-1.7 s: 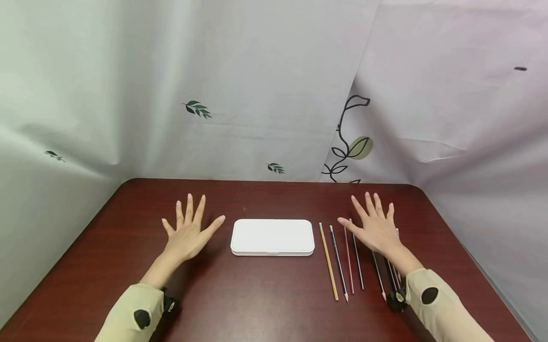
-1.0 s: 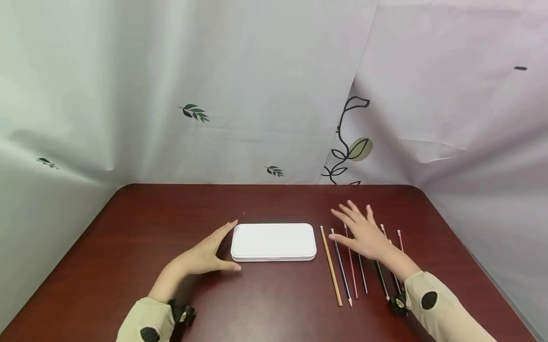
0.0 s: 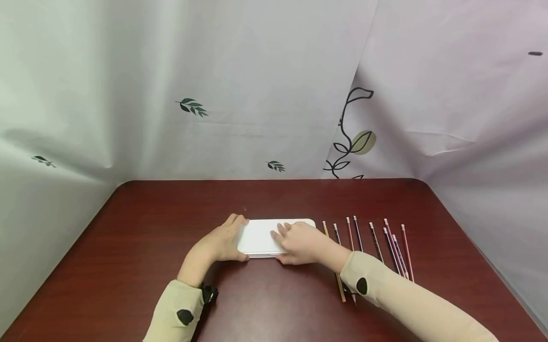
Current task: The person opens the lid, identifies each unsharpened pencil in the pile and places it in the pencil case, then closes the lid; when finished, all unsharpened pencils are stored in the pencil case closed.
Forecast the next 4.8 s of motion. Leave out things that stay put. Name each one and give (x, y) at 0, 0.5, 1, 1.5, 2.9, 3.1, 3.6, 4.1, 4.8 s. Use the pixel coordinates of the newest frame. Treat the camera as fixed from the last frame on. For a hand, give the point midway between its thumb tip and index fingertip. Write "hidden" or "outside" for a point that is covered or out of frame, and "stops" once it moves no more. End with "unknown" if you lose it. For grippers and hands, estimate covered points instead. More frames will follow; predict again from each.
white pencil case: (276, 238) (275, 239) (275, 237) (276, 239) (275, 237) (274, 237) (275, 232) stops
left hand: (243, 243) (243, 242) (243, 242) (243, 242) (226, 241) (230, 259) (239, 262) (238, 244) (240, 244)
right hand: (271, 247) (265, 250) (266, 250) (266, 247) (280, 238) (285, 238) (287, 211) (289, 190) (289, 189)

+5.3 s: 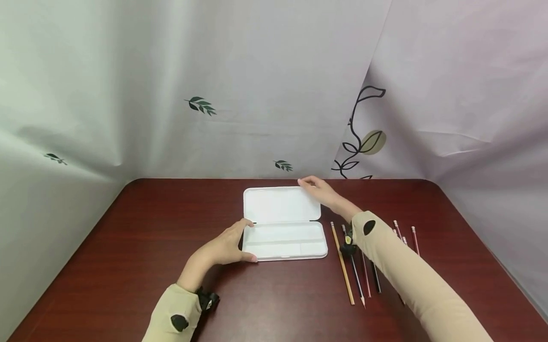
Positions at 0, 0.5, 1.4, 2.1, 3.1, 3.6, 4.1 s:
yellow unsharpened pencil: (342, 262) (342, 262) (342, 262) (342, 248) (289, 226) (285, 239) (286, 240)
right hand: (297, 182) (318, 196) (339, 265) (337, 254) (289, 233) (285, 243) (300, 238)

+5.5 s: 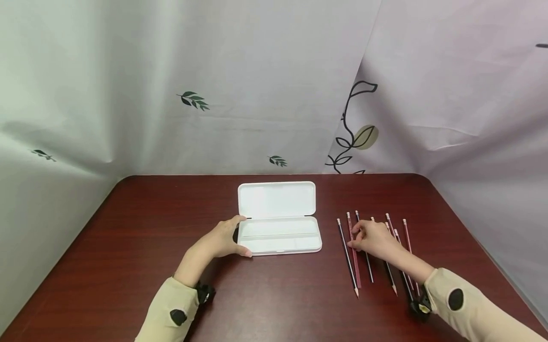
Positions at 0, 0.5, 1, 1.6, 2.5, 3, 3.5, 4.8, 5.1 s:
red unsharpened pencil: (354, 249) (355, 250) (349, 232) (304, 196) (279, 228) (281, 233) stops
right hand: (350, 242) (351, 247) (343, 223) (300, 196) (281, 234) (294, 227) (339, 222) (363, 254) (365, 252)

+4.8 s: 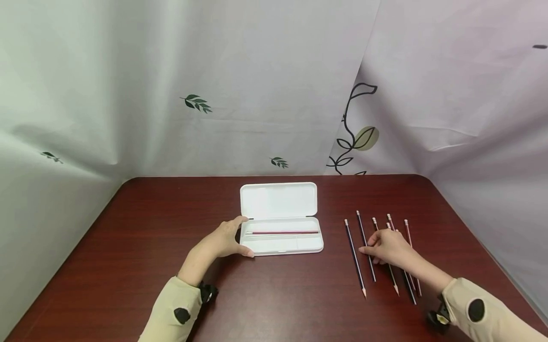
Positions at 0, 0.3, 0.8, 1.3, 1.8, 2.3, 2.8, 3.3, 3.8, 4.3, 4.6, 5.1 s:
blue unsharpened pencil: (366, 246) (366, 244) (366, 224) (336, 196) (306, 205) (286, 218) (283, 230) stops
right hand: (364, 254) (366, 252) (364, 231) (332, 206) (305, 214) (292, 225) (292, 233) (321, 227) (367, 239) (398, 251) (396, 256) (393, 254)

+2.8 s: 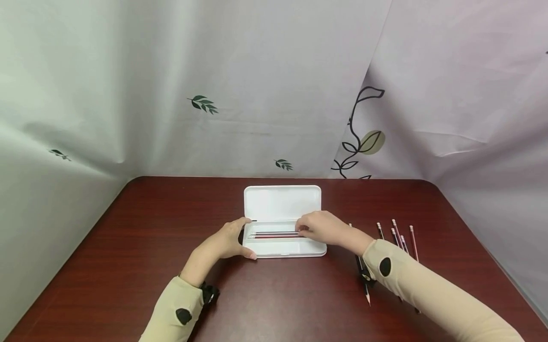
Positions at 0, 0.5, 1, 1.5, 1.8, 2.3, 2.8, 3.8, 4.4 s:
dark blue unsharpened pencil: (406, 269) (406, 269) (406, 269) (406, 269) (406, 269) (401, 267) (398, 258) (354, 204) (305, 199)
right hand: (295, 235) (324, 231) (371, 244) (402, 257) (401, 262) (397, 260) (395, 258) (352, 201) (302, 199)

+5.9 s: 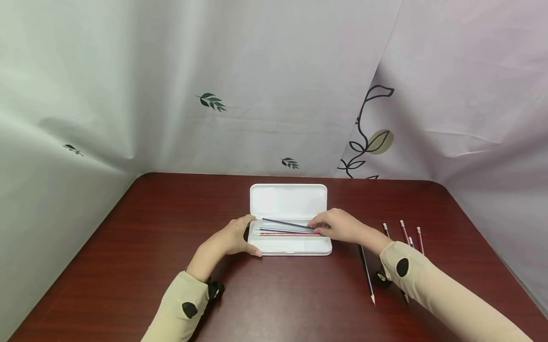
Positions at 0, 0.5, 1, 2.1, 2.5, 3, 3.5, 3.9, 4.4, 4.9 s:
red unsharpened pencil: (414, 258) (414, 258) (414, 258) (414, 258) (411, 259) (409, 257) (408, 257) (402, 240) (357, 197) (319, 200)
right hand: (308, 232) (310, 232) (351, 243) (410, 253) (408, 255) (407, 256) (406, 255) (399, 236) (357, 198) (319, 204)

